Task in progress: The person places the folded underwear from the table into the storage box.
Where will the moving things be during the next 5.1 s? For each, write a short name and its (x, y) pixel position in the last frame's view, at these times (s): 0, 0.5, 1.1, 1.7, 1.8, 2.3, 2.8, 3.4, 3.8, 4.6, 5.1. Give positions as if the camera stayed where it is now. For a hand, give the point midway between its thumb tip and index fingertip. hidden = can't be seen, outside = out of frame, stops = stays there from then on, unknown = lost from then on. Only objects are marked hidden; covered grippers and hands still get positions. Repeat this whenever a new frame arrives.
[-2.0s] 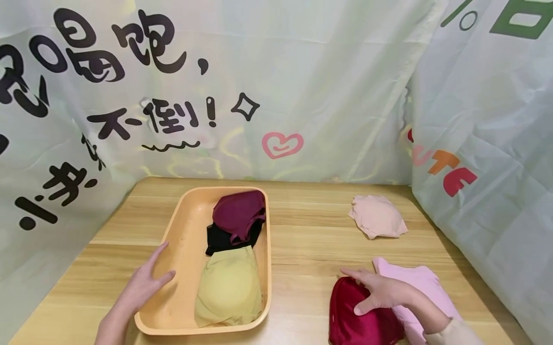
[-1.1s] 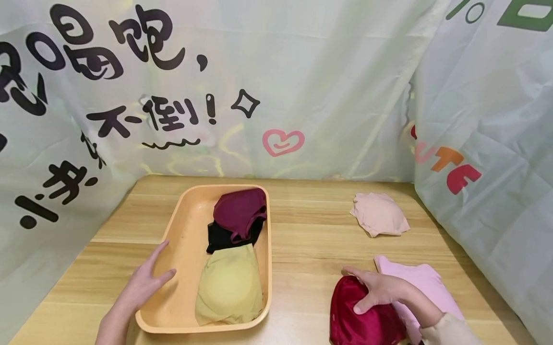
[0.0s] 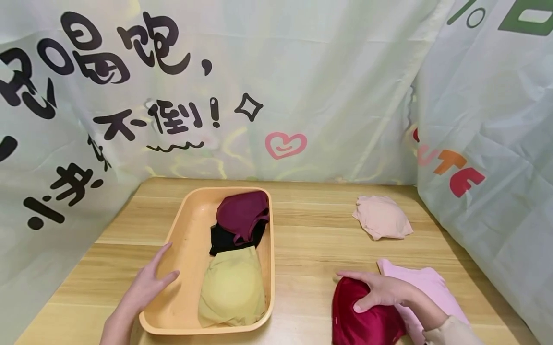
dark red satin bra: (365, 313) (360, 308) (340, 285) (312, 261) (308, 259) (287, 254) (259, 255) (241, 260) (231, 271) (236, 281) (232, 286)
right hand: (352, 292) (342, 282) (330, 252) (314, 228) (311, 226) (296, 220) (278, 224) (264, 232) (252, 247) (262, 257) (275, 254)

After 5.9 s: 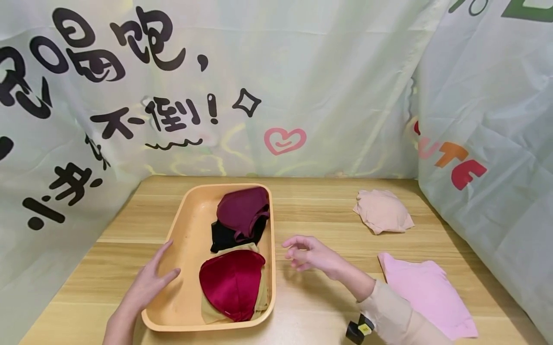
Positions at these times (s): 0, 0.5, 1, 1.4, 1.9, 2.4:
right hand: (291, 253) (303, 251) (320, 249) (330, 251) (358, 246) (392, 251)

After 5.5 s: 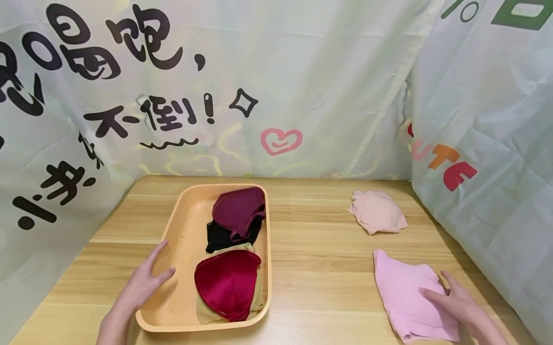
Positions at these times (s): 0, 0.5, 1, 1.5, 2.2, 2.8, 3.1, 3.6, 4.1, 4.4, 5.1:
light pink folded bra: (414, 297) (413, 298) (407, 295) (400, 284) (379, 267) (355, 252) (341, 245) (331, 243) (319, 240) (307, 238) (287, 231)
right hand: (439, 281) (435, 274) (423, 270) (417, 262) (396, 244) (371, 230) (358, 225) (345, 226) (334, 224) (322, 216) (305, 214)

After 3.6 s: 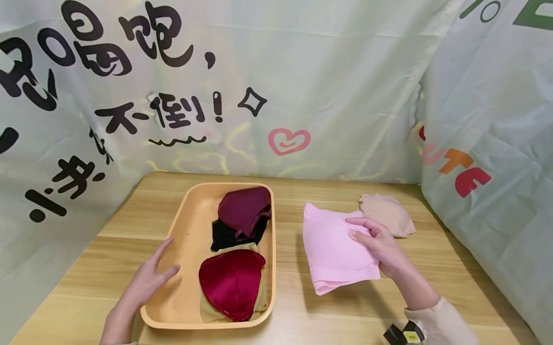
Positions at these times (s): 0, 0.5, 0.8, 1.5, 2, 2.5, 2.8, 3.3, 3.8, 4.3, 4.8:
light pink folded bra: (339, 247) (326, 244) (314, 241) (293, 234) (275, 219) (263, 210) (256, 209) (248, 210) (240, 207) stops
right hand: (353, 229) (341, 227) (329, 219) (312, 216) (294, 206) (281, 196) (271, 194) (264, 199) (253, 197) (251, 200) (259, 199)

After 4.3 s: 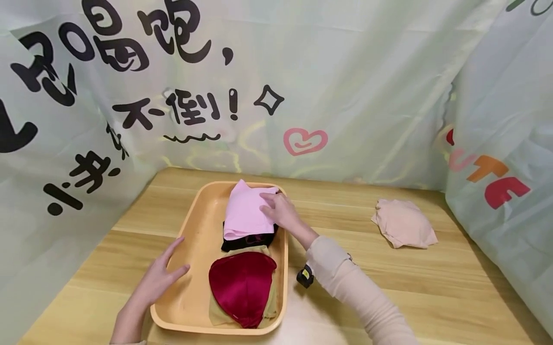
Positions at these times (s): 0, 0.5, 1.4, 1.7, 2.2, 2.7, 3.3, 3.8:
right hand: (264, 201) (273, 201) (293, 216) (308, 222) (324, 219) (334, 219) (346, 223) (359, 223)

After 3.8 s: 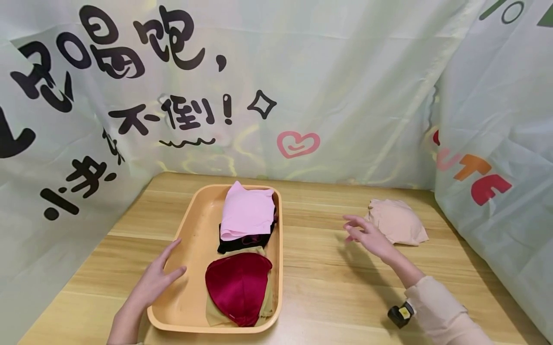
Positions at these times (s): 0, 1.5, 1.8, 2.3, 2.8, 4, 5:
pale peach folded bra: (397, 222) (397, 222) (397, 222) (397, 222) (393, 222) (395, 227) (371, 250)
right hand: (351, 222) (406, 203) unknown

